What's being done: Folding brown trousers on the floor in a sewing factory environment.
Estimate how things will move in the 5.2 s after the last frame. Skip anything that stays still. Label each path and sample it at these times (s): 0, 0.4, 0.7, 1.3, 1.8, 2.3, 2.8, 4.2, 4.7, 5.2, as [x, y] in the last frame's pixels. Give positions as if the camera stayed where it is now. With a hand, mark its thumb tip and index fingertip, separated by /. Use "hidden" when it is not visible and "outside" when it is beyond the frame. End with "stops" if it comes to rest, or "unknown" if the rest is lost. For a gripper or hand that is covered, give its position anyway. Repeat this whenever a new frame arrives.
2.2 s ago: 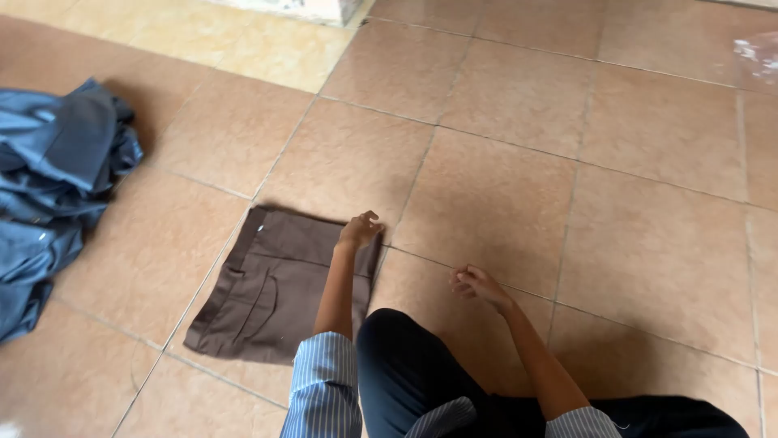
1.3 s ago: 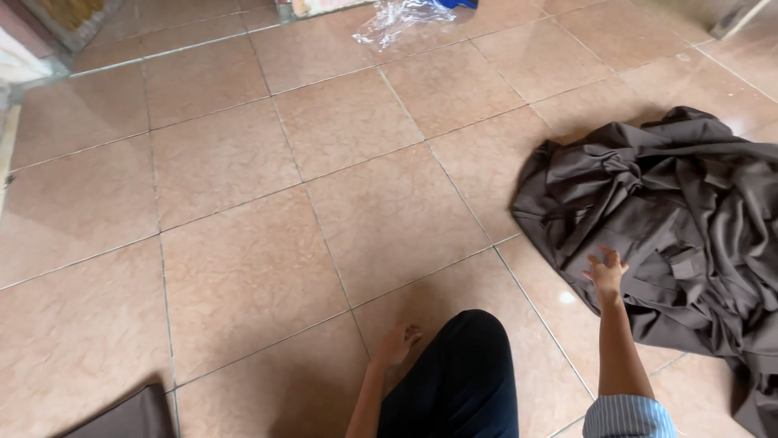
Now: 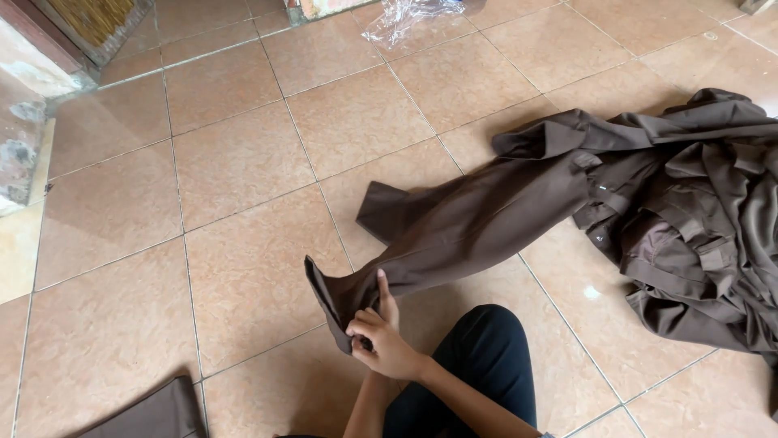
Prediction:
brown trousers: [480, 225] [448, 235] [393, 282] [359, 303] [343, 312] [339, 312] [325, 316] [300, 224] [419, 216] [406, 245]
left hand: [387, 300]/[390, 291] [302, 274]/[303, 272] [152, 354]/[147, 332] [389, 345]/[372, 294] [433, 333]/[380, 266] [356, 275]/[357, 252] [346, 238]/[343, 242] outside [215, 249]/[218, 246] [216, 330]/[228, 331]
right hand: [354, 341]/[353, 341] [432, 289]/[432, 239] [476, 268]/[463, 250] [442, 274]/[458, 246] [390, 274]/[406, 259] [406, 286]/[424, 237] [366, 314]/[375, 279] [463, 168]/[458, 151] [457, 184]/[441, 172] [420, 275]/[410, 271]

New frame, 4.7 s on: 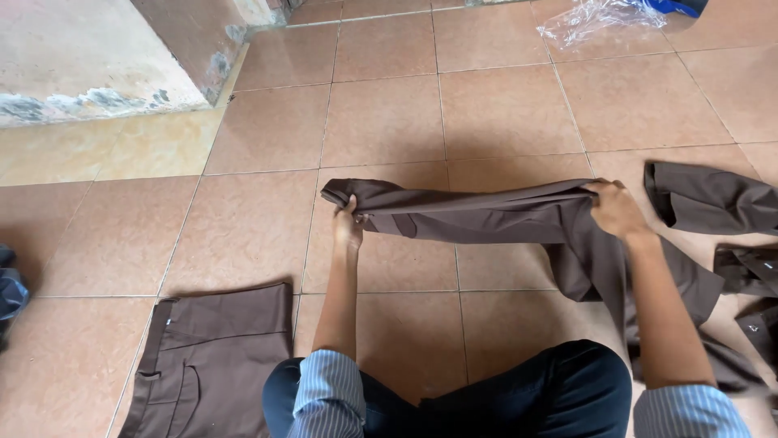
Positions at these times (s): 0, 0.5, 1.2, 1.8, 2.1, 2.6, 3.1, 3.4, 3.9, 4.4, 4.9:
brown trousers: [547, 225] [517, 251] [505, 254] [473, 255] [504, 226] [501, 281] [503, 287] [488, 280] [496, 280] [494, 282] [450, 277]
left hand: [348, 195]/[350, 193] [321, 264]/[328, 269] [423, 263]/[416, 270] [346, 232]/[342, 242] [392, 255]/[395, 265] [368, 297]/[373, 318] [338, 286]/[340, 290] [319, 296]/[324, 299] [319, 308]/[326, 307] [327, 287]/[294, 305] [419, 249]/[440, 255]
right hand: [603, 205]/[587, 188] [518, 286]/[509, 278] [510, 290]/[511, 291] [573, 267]/[571, 270] [675, 221]/[684, 217] [639, 356]/[649, 346] [714, 370]/[685, 370] [668, 295]/[669, 297] [688, 325]/[700, 311] [674, 291]/[686, 280] [510, 276]/[504, 247]

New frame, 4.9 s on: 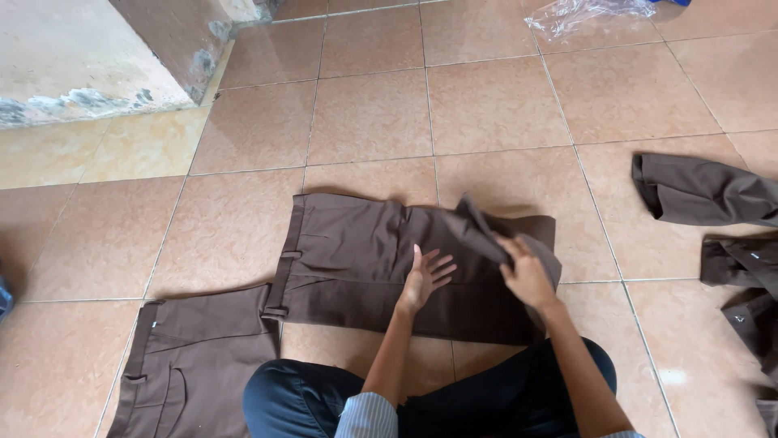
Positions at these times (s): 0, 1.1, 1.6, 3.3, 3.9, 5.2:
brown trousers: [444, 270] [461, 273] [443, 275] [495, 275] [500, 263] [514, 279]
left hand: [413, 243]/[435, 248] [441, 273]/[428, 259] [454, 272]/[460, 261] [327, 305]/[321, 326] [338, 310]/[323, 315] [393, 262]/[385, 256]
right hand: [503, 268]/[497, 238] [579, 216]/[584, 192] [503, 229]/[492, 217] [702, 318]/[722, 345] [680, 299]/[696, 301] [460, 265]/[458, 258]

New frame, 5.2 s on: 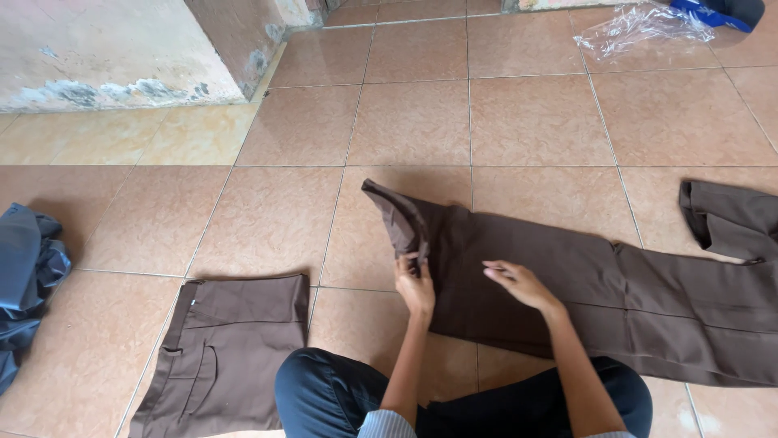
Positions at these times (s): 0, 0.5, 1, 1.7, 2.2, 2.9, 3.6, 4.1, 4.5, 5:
brown trousers: [547, 290] [566, 290] [572, 294] [556, 266] [546, 243] [532, 270] [526, 276] stops
left hand: [424, 261]/[417, 255] [439, 256]/[433, 247] [442, 217]/[426, 216] [346, 196]/[344, 205] [327, 209]/[318, 223] [348, 289]/[324, 298] [424, 296]/[406, 271] [435, 296]/[408, 271] [471, 329]/[454, 293] [496, 344]/[503, 312]
right hand: [492, 270]/[489, 264] [506, 249]/[509, 252] [443, 235]/[447, 215] [544, 267]/[542, 249] [545, 254]/[536, 227] [513, 313]/[507, 305] [511, 311]/[491, 292] [512, 319]/[513, 288] [489, 299]/[499, 275] [510, 331]/[519, 285]

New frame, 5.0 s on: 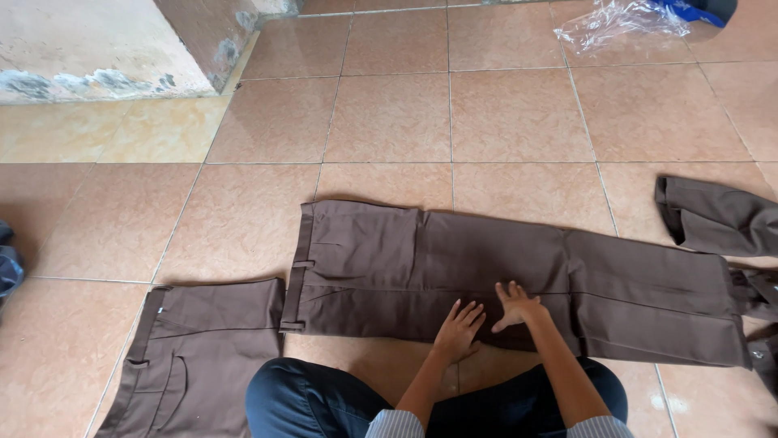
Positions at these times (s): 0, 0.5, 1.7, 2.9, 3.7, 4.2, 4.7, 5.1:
brown trousers: [508, 285] [492, 256] [493, 266] [493, 268] [493, 268] [493, 268] [486, 264] [497, 262]
left hand: [478, 346]/[484, 314] [458, 276]/[460, 268] [457, 310]/[451, 298] [463, 320]/[446, 286] [491, 314]/[480, 279] [491, 313]/[482, 279] [493, 314]/[483, 280] [508, 329]/[511, 322]
right hand: [492, 331]/[499, 285] [532, 282]/[529, 278] [699, 305]/[694, 279] [605, 317]/[626, 297] [580, 312]/[589, 287] [635, 307]/[653, 290] [714, 326]/[734, 336] [743, 334]/[744, 331]

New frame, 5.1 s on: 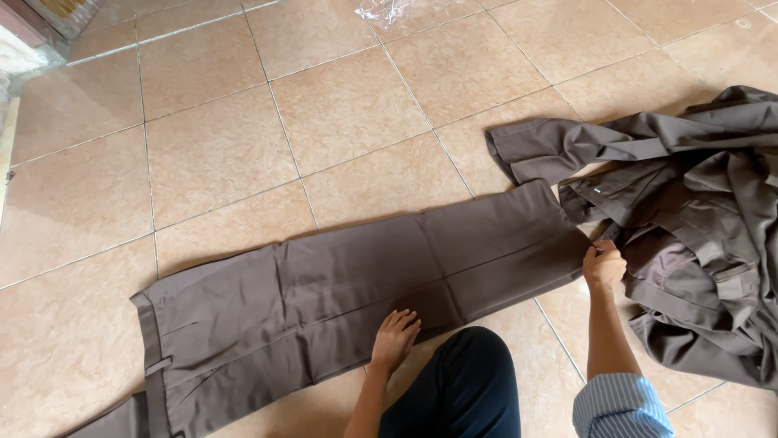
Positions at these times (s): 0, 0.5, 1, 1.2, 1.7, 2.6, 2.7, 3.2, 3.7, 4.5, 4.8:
left hand: [418, 329]/[419, 321] [418, 323]/[417, 324] [410, 331]/[414, 327] [417, 331]/[417, 316] [415, 336]/[419, 313] [399, 322]/[394, 324] [375, 312]/[368, 302] [344, 336]/[312, 315] [375, 313]/[346, 291] [375, 319]/[347, 296] [376, 323]/[349, 300]
right hand: [595, 249]/[596, 246] [606, 243]/[626, 235] [580, 251]/[578, 249] [590, 241]/[593, 247] [587, 260]/[588, 260] [406, 304]/[403, 295] [380, 301]/[376, 282] [392, 284]/[399, 259] [446, 274]/[443, 246] [501, 276]/[510, 250] [548, 285]/[564, 265]

